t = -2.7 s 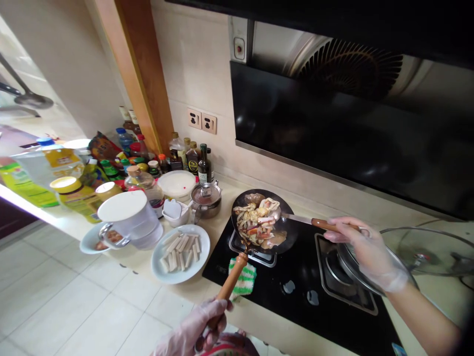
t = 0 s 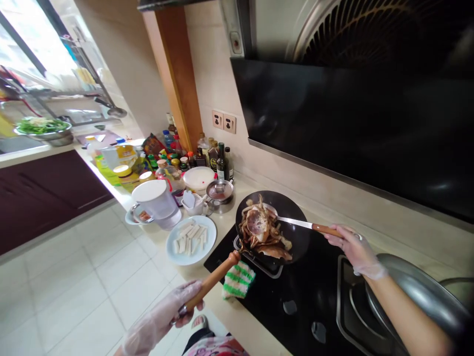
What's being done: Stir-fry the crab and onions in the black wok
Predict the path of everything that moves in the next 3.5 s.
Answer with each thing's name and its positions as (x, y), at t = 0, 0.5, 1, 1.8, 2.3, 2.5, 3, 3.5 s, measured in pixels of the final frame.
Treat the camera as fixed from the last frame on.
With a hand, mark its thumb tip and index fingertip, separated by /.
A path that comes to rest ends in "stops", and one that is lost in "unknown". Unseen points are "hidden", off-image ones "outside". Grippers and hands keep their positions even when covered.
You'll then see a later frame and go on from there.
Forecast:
metal spatula with wooden handle: (302, 224) (327, 248) (304, 274) (299, 253) (300, 262) (289, 266) stops
pale blue plate: (191, 240) (191, 240) (191, 240) (191, 240) (189, 241) (191, 240) (204, 227) hidden
left hand: (203, 280)/(204, 300) (203, 283)/(204, 302) (203, 284)/(203, 302) (202, 286)/(201, 303) (186, 257)/(186, 260) (186, 256)/(186, 252) (189, 236)/(193, 222) unknown
right hand: (335, 229)/(332, 228) (387, 275)/(378, 270) (341, 316)/(331, 304) (329, 302)/(311, 286) (311, 326)/(306, 309) (288, 318)/(284, 302) (277, 314)/(279, 299) (278, 307)/(276, 292)

